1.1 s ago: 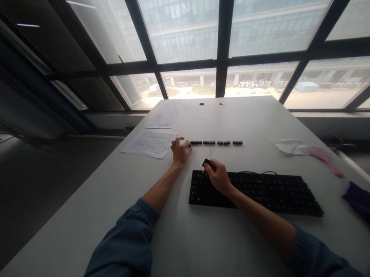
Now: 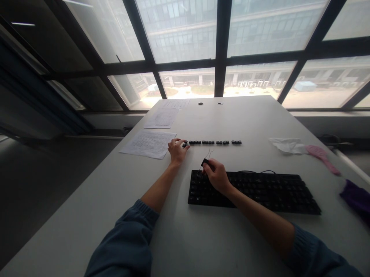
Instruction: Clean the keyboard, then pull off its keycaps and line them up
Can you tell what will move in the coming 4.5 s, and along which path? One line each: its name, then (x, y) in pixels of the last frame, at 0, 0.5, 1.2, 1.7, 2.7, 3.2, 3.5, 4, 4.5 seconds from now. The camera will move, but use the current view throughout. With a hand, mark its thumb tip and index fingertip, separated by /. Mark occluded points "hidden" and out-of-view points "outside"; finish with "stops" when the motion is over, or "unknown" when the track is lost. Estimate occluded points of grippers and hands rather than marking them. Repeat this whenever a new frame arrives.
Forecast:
wire keycap puller with black handle: (205, 161) (205, 161) (206, 161) (206, 163) (202, 172) (206, 171) (212, 165) (210, 167) (216, 162)
left hand: (187, 146)/(185, 141) (187, 147)/(182, 141) (185, 147)/(180, 141) (191, 164)/(194, 161) (197, 173)/(201, 174) (200, 175)/(204, 174) (205, 180)/(206, 175) (204, 180)/(205, 172) (203, 175)/(203, 172)
right hand: (204, 164)/(205, 171) (204, 164)/(205, 171) (206, 163)/(207, 170) (206, 164)/(206, 171) (202, 178)/(203, 179) (204, 174)/(203, 177) (206, 171)/(205, 173) (207, 171)/(205, 173) (209, 164)/(210, 168)

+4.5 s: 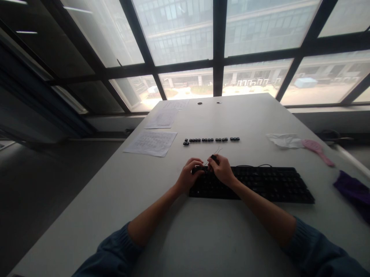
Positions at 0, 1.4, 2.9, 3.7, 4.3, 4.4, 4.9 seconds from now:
wire keycap puller with black handle: (214, 157) (213, 158) (210, 159) (210, 164) (212, 161) (212, 160) (216, 157)
black keycap: (203, 167) (191, 144) stops
left hand: (203, 169)/(202, 166) (190, 145)/(190, 143) (197, 160)/(200, 159) (207, 175)/(208, 172) (207, 171)/(209, 167) (206, 171)/(208, 164) (205, 167)/(206, 164)
right hand: (208, 158)/(209, 163) (207, 160)/(208, 164) (208, 163)/(206, 164) (208, 167)/(206, 170) (210, 164)/(208, 166) (209, 163)/(209, 166) (211, 158)/(212, 164)

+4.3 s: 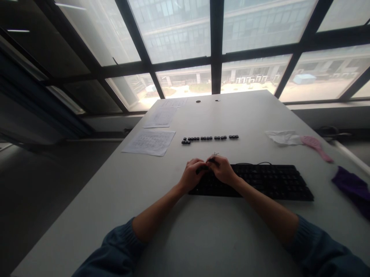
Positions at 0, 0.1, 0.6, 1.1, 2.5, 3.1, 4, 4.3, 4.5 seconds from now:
wire keycap puller with black handle: (211, 159) (211, 159) (215, 155) (214, 155) (217, 154) (211, 160) (216, 159) (219, 155) (220, 155)
black keycap: (206, 165) (206, 165) (206, 165) (193, 141) stops
left hand: (206, 170)/(207, 166) (205, 170)/(207, 163) (204, 166)/(205, 163) (193, 142)/(194, 141) (190, 144)/(190, 141) (204, 163)/(207, 162) (210, 170)/(211, 166) stops
right hand: (208, 163)/(207, 165) (208, 162)/(207, 165) (210, 157)/(211, 162) (210, 158)/(211, 162) (211, 157)/(210, 158) (209, 165)/(208, 167) (212, 163)/(211, 165) (214, 158)/(215, 163) (214, 156)/(215, 161)

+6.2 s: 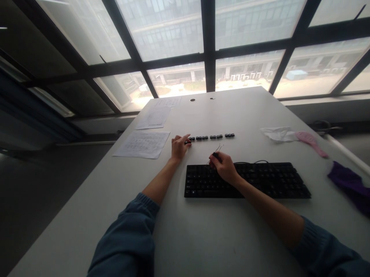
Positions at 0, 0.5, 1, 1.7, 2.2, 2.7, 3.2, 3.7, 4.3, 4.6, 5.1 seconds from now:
wire keycap puller with black handle: (216, 154) (216, 154) (216, 154) (216, 154) (220, 155) (212, 162) (214, 162) (220, 157) stops
black keycap: hidden hidden hidden hidden hidden hidden hidden (214, 168) (215, 167) (199, 147) (193, 142)
left hand: (190, 144)/(190, 135) (190, 144)/(189, 134) (189, 144)/(188, 135) (188, 143)/(189, 135) (187, 153)/(190, 149) (202, 169)/(207, 167) (212, 175)/(212, 171) (213, 172)/(209, 169) (212, 172)/(215, 169) (200, 151)/(201, 147) (194, 143)/(194, 142)
right hand: (210, 157)/(211, 161) (210, 156)/(211, 161) (211, 156)/(211, 160) (211, 156)/(211, 160) (215, 158)/(213, 160) (211, 166)/(211, 170) (211, 166)/(211, 169) (215, 161)/(213, 162) (215, 157)/(216, 163) stops

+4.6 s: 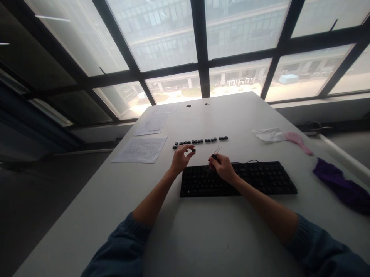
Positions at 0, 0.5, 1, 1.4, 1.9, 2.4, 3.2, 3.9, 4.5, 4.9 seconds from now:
black keycap: hidden hidden hidden hidden hidden hidden hidden (210, 168) (208, 164) (192, 145)
left hand: (195, 154)/(196, 150) (190, 147)/(190, 146) (189, 147)/(189, 146) (189, 147)/(190, 146) (189, 147)/(190, 144) (191, 147)/(193, 145) (210, 174)/(211, 171) (210, 171)/(211, 168) (206, 164)/(207, 162) (192, 146)/(192, 144)
right hand: (210, 158)/(210, 163) (209, 159)/(210, 163) (209, 159)/(210, 163) (209, 159)/(209, 163) (210, 158)/(210, 161) (212, 163)/(210, 165) (209, 166)/(210, 170) (212, 163)/(211, 166) (213, 158)/(214, 163) (213, 159)/(214, 164)

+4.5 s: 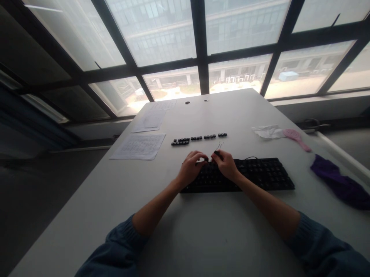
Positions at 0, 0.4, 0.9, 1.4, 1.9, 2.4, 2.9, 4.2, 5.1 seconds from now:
wire keycap puller with black handle: (217, 152) (216, 153) (216, 153) (217, 152) (216, 152) (211, 159) (196, 164) (203, 160) (206, 155)
black keycap: (206, 160) (191, 142) stops
left hand: (205, 161)/(206, 158) (191, 142)/(191, 141) (191, 143)/(192, 143) (189, 142)/(191, 140) (201, 153)/(204, 152) (205, 165)/(209, 164) (189, 170)/(194, 168) (198, 172)/(200, 168) (198, 170)/(199, 166)
right hand: (212, 155)/(213, 160) (212, 155)/(213, 160) (211, 156)/(212, 161) (212, 155)/(212, 159) (212, 156)/(211, 158) (211, 162)/(212, 166) (195, 168)/(197, 172) (200, 163)/(199, 166) (202, 158)/(202, 163)

